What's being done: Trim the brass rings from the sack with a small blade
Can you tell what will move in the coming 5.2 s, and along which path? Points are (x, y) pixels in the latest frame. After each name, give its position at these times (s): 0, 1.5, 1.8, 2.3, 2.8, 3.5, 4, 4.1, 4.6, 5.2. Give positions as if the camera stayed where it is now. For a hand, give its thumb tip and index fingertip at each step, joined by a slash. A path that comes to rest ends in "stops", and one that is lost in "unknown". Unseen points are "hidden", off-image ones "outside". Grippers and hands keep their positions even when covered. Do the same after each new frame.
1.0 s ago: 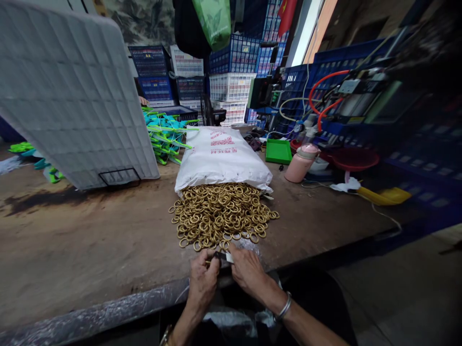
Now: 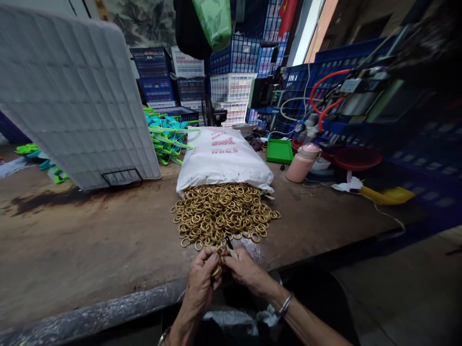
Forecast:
handful of brass rings: (218, 266) (218, 265) (218, 266) (217, 266) (218, 267) (218, 268) (221, 267) (223, 269) (227, 272) (228, 272)
left hand: (218, 253)/(219, 253) (219, 252)/(217, 253) (219, 252)/(217, 253) (218, 254)/(218, 252) (217, 253)/(216, 251) (220, 253)/(221, 258) (223, 254)/(224, 257) (225, 256)/(227, 258) (230, 255)/(230, 261) (228, 254)/(227, 258)
right hand: (221, 257)/(219, 264) (224, 247)/(228, 257) (224, 246)/(228, 258) (222, 249)/(228, 260) (224, 248)/(227, 258) (224, 247)/(228, 259) (224, 249)/(227, 261) (224, 247)/(228, 261) (228, 249)/(232, 260) (237, 250)/(235, 257)

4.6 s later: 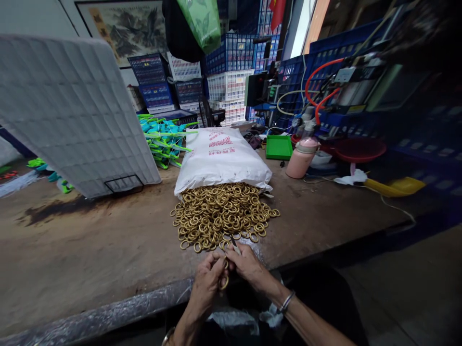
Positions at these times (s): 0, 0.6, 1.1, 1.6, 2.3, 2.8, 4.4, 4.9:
small blade with white-wrapped handle: (235, 246) (238, 250) (230, 259) (229, 252) (228, 263) (229, 251) (229, 262) (226, 262)
handful of brass rings: (224, 273) (226, 273) (223, 275) (221, 282) (219, 284) (206, 344) hidden hidden
left hand: (226, 256)/(227, 262) (225, 255)/(225, 259) (222, 256)/(223, 262) (222, 261)/(223, 266) (218, 263)/(219, 269) (215, 314)/(215, 317) (261, 285)/(262, 277) (262, 293)/(266, 286)
right hand: (226, 250)/(230, 261) (235, 251)/(233, 258) (237, 266)/(228, 261) (239, 264)/(230, 258) (238, 272)/(228, 267) (244, 257)/(234, 252) (244, 264)/(233, 258) (241, 262)/(232, 259)

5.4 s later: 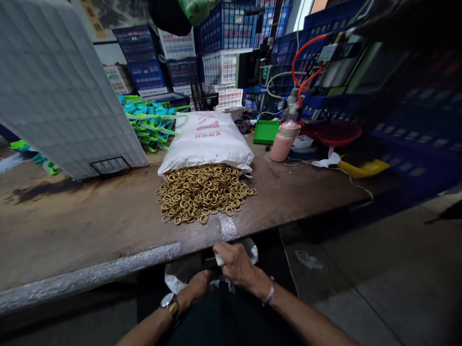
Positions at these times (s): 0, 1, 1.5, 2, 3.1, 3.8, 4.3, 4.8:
small blade with white-wrapped handle: (217, 260) (244, 281) (259, 288) (270, 287) (226, 197) (226, 176) (205, 186) (219, 193)
open white woven sack: (211, 270) (219, 277) (217, 279) (218, 273) (215, 267) stops
left hand: (216, 286)/(219, 282) (209, 285)/(212, 279) (192, 303)/(202, 296) unknown
right hand: (226, 258)/(217, 255) (254, 283)/(245, 273) (274, 296)/(263, 297) (276, 294)/(270, 296) (223, 197)/(229, 188) (220, 176)/(223, 171) (205, 189)/(204, 180) (218, 194)/(215, 184)

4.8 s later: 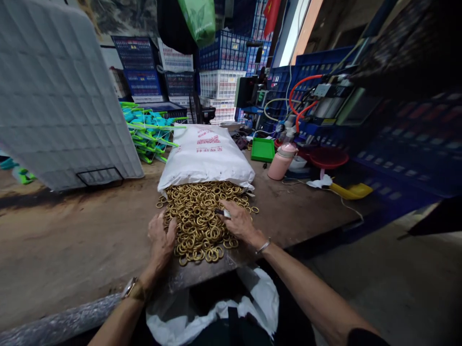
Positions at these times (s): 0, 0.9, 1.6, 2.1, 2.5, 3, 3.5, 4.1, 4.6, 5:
small blade with white-wrapped handle: (224, 213) (234, 240) (244, 244) (239, 254) (236, 260) (228, 274) (236, 250) (231, 240) (236, 249) (234, 249)
handful of brass rings: hidden hidden (232, 253) (225, 263) (223, 269) (221, 273) (231, 280) (222, 290) (222, 264) (221, 262)
right hand: (223, 215)/(219, 203) (236, 243)/(236, 239) (234, 246)/(234, 250) (229, 254)/(231, 266) (225, 260)/(227, 269) (236, 282)/(227, 280) (243, 256)/(236, 251) (237, 246)/(234, 241) (230, 256)/(227, 254) (226, 251)/(229, 262)

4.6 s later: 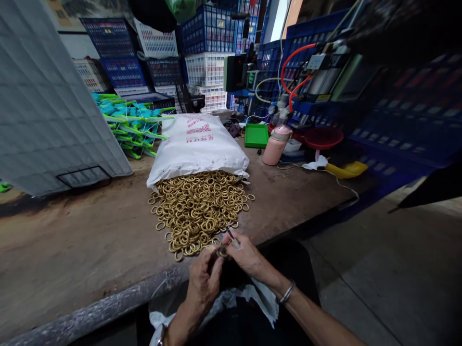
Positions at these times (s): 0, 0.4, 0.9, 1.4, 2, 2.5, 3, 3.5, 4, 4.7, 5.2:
small blade with white-wrapped handle: (233, 238) (231, 239) (231, 242) (222, 256) (212, 224) (212, 221) (217, 224) (220, 236) (225, 245) (228, 239) (219, 238)
handful of brass rings: (219, 256) (218, 253) (217, 256) (212, 257) (202, 278) (196, 262) (203, 230) (210, 248) (212, 251) (196, 296) (194, 288)
left hand: (222, 260)/(223, 248) (222, 258)/(225, 261) (217, 252)/(221, 265) (216, 256)/(217, 268) (206, 258)/(210, 258) (201, 243)/(203, 251) (205, 223)/(207, 229) (209, 244)/(212, 257) (211, 250)/(214, 263) (201, 264)/(211, 276) (198, 260)/(202, 270)
right hand: (227, 247)/(225, 245) (222, 243)/(226, 253) (222, 243)/(222, 253) (232, 260)/(222, 256) (217, 227)/(208, 219) (221, 223)/(212, 221) (219, 225)/(213, 226) (211, 235)/(217, 245) (221, 246)/(221, 253) (233, 243)/(228, 240) (220, 241)/(219, 239)

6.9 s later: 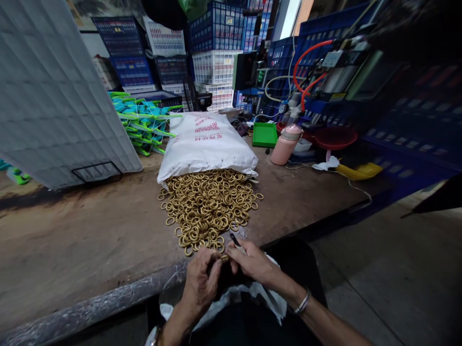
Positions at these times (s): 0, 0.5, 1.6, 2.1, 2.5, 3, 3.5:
small blade with white-wrapped handle: (238, 244) (234, 248) (235, 245) (220, 241) (227, 239) (229, 243) (228, 245)
handful of brass rings: (222, 258) (222, 259) (229, 277) (205, 294) (206, 278) (211, 253) (216, 257)
left hand: (218, 261)/(222, 263) (227, 259)/(227, 265) (227, 276)/(228, 291) (212, 269)/(214, 263) (210, 254)/(213, 257) (216, 251)/(216, 256) (216, 254)/(220, 263)
right hand: (227, 249)/(230, 259) (222, 253)/(227, 264) (242, 250)/(236, 247) (227, 246)/(224, 242) (231, 243)/(226, 242) (220, 242)/(224, 256) (220, 243)/(223, 256)

